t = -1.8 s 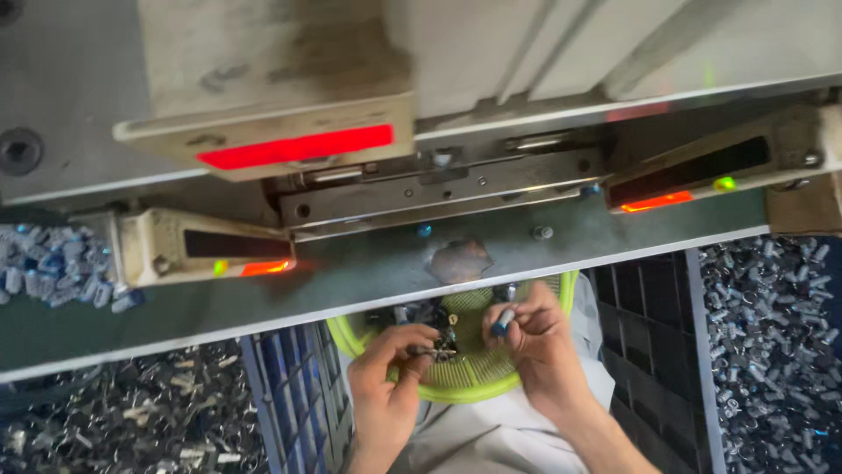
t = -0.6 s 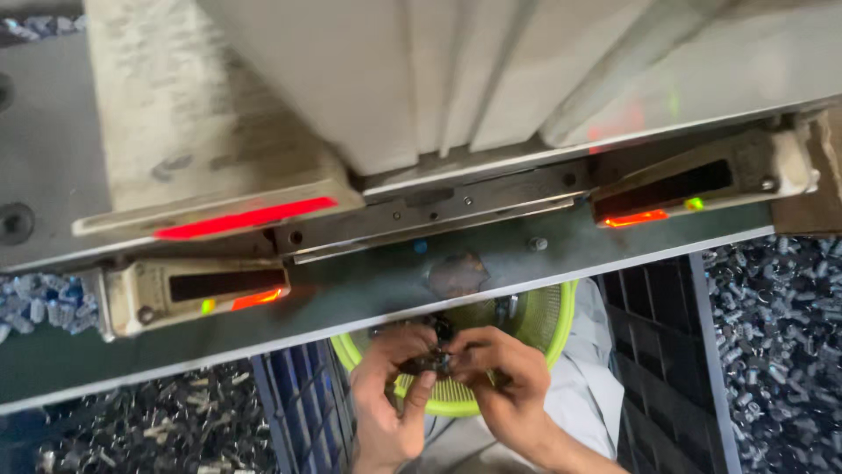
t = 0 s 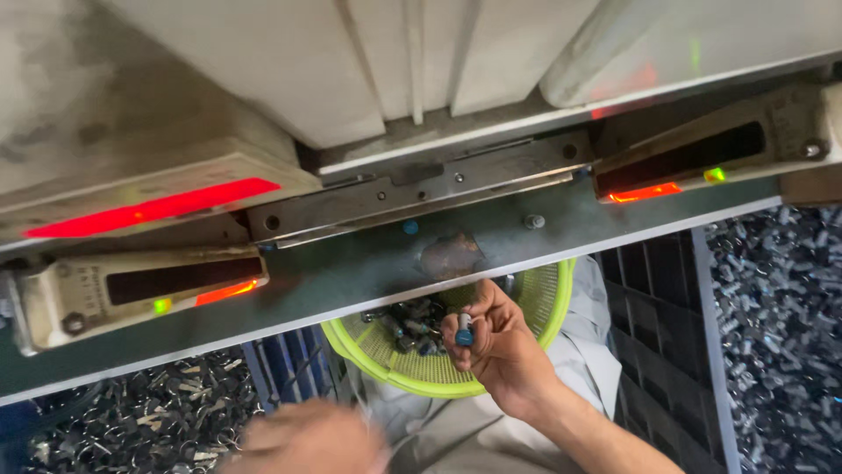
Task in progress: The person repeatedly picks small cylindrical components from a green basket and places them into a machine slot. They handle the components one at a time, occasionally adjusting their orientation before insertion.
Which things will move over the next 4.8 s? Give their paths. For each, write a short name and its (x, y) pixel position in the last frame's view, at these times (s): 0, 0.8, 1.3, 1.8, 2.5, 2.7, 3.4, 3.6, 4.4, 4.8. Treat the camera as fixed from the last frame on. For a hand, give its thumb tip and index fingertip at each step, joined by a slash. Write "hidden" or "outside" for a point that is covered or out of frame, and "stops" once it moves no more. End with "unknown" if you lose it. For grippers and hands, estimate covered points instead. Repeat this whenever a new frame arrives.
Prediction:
small gray cylinder with blue end: (464, 329) (378, 149) (401, 158) hidden hidden hidden hidden hidden hidden hidden
small gray cylinder with blue end: hidden hidden (468, 353) (474, 342) (369, 168) (385, 160) hidden hidden hidden hidden
small gray cylinder with blue end: hidden hidden hidden hidden (413, 387) (414, 361) (431, 345) (427, 337) (402, 169) (408, 159)
black clip with metal tabs: hidden hidden hidden hidden (383, 366) (394, 356) (400, 347) (401, 346) hidden hidden
left hand: (361, 408)/(360, 392) (429, 345)/(442, 328) (439, 370)/(437, 351) (460, 363)/(457, 348) (401, 375)/(379, 341) (404, 360)/(389, 332) (410, 348)/(385, 318) (415, 352)/(386, 322) (365, 367)/(362, 364) (434, 338)/(435, 295)
right hand: (467, 328)/(480, 307) (453, 187)/(417, 156) (466, 353)/(469, 335) (467, 350)/(485, 330) (410, 184)/(396, 151) (410, 203)/(390, 156) (457, 347)/(453, 331) (443, 339)/(441, 324) (435, 192)/(421, 176) (441, 189)/(419, 167)

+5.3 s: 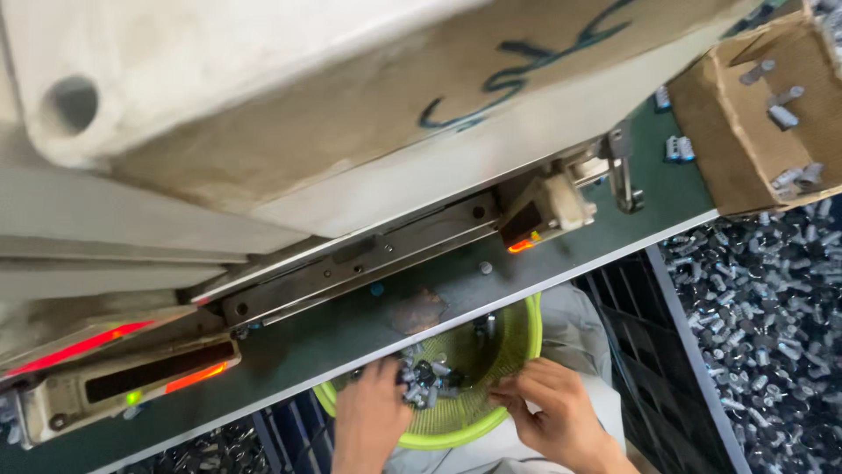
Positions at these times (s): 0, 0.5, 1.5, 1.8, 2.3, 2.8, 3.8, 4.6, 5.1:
small gray cylinder with blue end: hidden (420, 391) (480, 352) (433, 301) hidden hidden hidden hidden hidden
small gray cylinder with blue end: hidden hidden hidden hidden hidden hidden (438, 298) (357, 230) (357, 230)
black clip with metal tabs: hidden (408, 393) (327, 462) (343, 341) (346, 339) (361, 424) hidden hidden hidden
left hand: (402, 387)/(399, 361) (406, 405)/(394, 387) (356, 467)/(353, 431) (373, 323)/(355, 347) (377, 312)/(360, 344) (409, 399)/(391, 410) outside (454, 384)/(459, 365) (439, 415)/(449, 417)
right hand: (495, 390)/(490, 383) (424, 418)/(415, 378) (481, 366)/(481, 338) (437, 305)/(447, 284) (389, 240)/(364, 237) (412, 401)/(410, 372) (435, 299)/(452, 278) (444, 342)/(441, 341) (466, 407)/(445, 369)

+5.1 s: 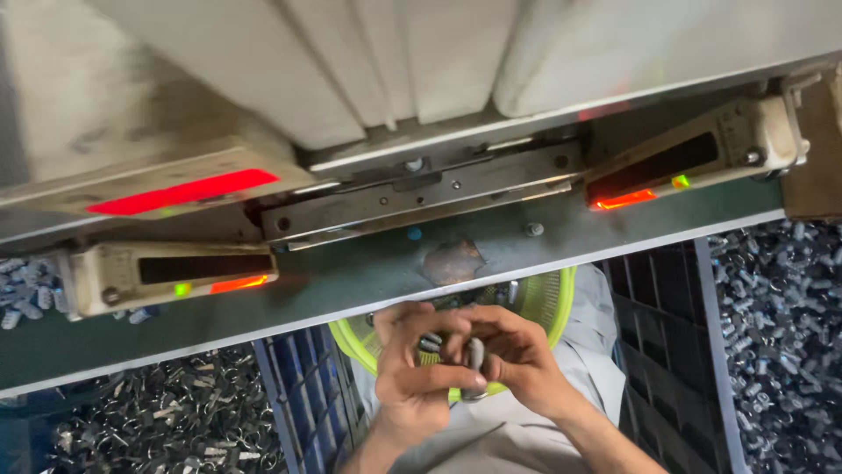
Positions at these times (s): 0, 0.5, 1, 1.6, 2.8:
small gray cylinder with blue end: (475, 355) (488, 344) (482, 219) hidden hidden
black clip with metal tabs: (432, 345) (447, 355) (380, 310) (307, 381) hidden
left hand: (461, 371)/(475, 374) (468, 366)/(458, 354) (409, 279)/(380, 312) (357, 333)/(372, 345) (462, 371)/(456, 352)
right hand: (487, 368)/(467, 328) (492, 337)/(513, 326) (479, 222)/(501, 201) (438, 354)/(433, 320) (482, 251)/(504, 230)

